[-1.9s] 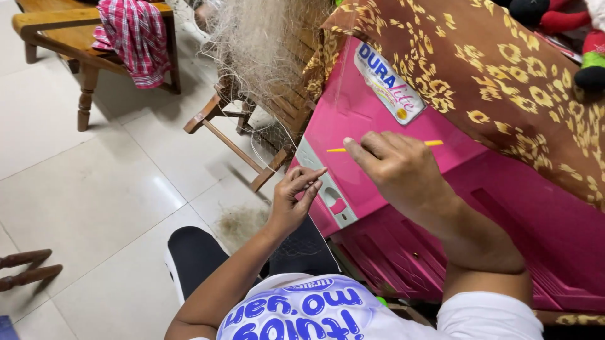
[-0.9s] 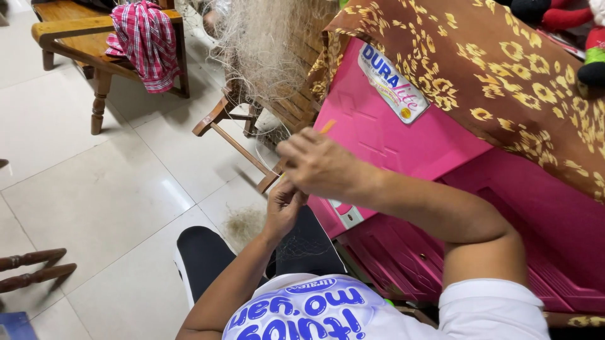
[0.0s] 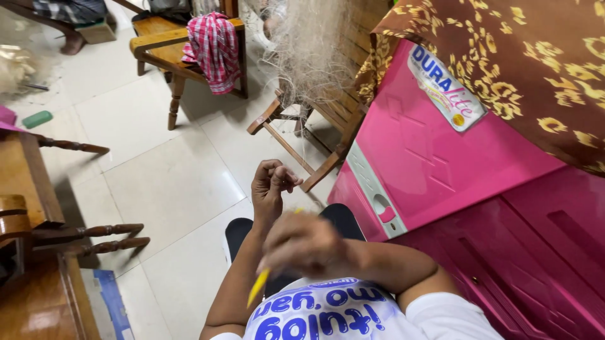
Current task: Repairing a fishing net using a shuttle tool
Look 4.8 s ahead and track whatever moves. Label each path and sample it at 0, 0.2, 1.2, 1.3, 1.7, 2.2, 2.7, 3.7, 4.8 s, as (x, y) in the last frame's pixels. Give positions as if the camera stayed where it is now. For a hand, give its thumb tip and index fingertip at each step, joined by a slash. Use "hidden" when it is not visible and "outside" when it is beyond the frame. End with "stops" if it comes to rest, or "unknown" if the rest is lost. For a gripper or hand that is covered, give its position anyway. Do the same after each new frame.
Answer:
yellow netting shuttle: (274, 259) (310, 165) (290, 170) (320, 178) (325, 184) (243, 212) (264, 233) (279, 232) (325, 175)
translucent fishing net: (315, 55) (316, 57) (308, 63) (312, 59) (309, 66) (313, 65) (306, 66) (320, 55) (312, 57)
left hand: (280, 168)/(283, 170) (262, 168)/(266, 169) (272, 172)/(274, 170) (268, 169)/(270, 168) (268, 166)/(270, 165) (278, 170)/(268, 161) (269, 174)/(263, 169) (278, 174)/(273, 159) (263, 159)/(262, 157)
right hand: (276, 261)/(263, 264) (301, 169)/(298, 162) (282, 173)/(284, 169) (314, 180)/(317, 175) (329, 202)/(319, 184) (227, 216)/(214, 177) (240, 249)/(224, 231) (249, 246)/(261, 248) (316, 177)/(291, 159)

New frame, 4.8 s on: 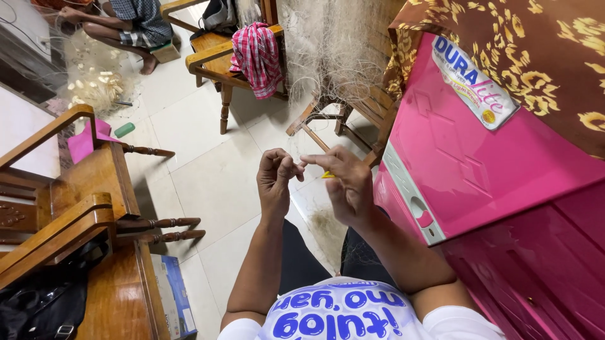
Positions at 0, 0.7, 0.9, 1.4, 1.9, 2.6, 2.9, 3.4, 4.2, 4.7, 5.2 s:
yellow netting shuttle: (336, 175) (355, 174) (378, 202) (342, 158) (326, 161) (293, 165) (370, 197) (346, 228) (290, 235) (290, 202) (319, 184)
translucent fishing net: (333, 57) (333, 56) (332, 59) (333, 58) (334, 58) (334, 58) (331, 59) (331, 64) (329, 55) (318, 63) (326, 58)
left hand: (288, 159)/(288, 158) (287, 161)/(286, 158) (294, 161)/(288, 155) (281, 153)/(294, 166) (280, 158)/(293, 169) (287, 163)/(298, 172) (277, 159)/(297, 169) (277, 162)/(299, 168) (288, 175)/(270, 160) (269, 182)/(272, 180) (256, 180)/(256, 181)
right hand: (325, 177)/(304, 159) (341, 166)/(339, 158) (374, 192)/(372, 179) (321, 146)/(315, 141) (305, 149)/(303, 146) (289, 166)/(285, 157) (359, 198)/(359, 196) (328, 227)/(321, 214) (276, 232)/(259, 220) (281, 202)/(277, 203) (314, 183)/(309, 185)

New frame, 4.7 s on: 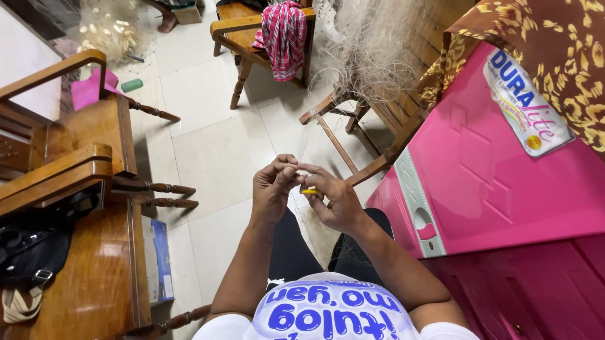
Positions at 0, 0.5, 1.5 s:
yellow netting shuttle: (315, 192) (344, 179) (286, 122)
translucent fishing net: (369, 55) (379, 52) (364, 39)
left hand: (291, 168)/(295, 166) (278, 163)/(278, 164) (264, 163)/(265, 167)
right hand: (306, 190)/(302, 191) (338, 178)/(333, 178) (280, 136)/(269, 144)

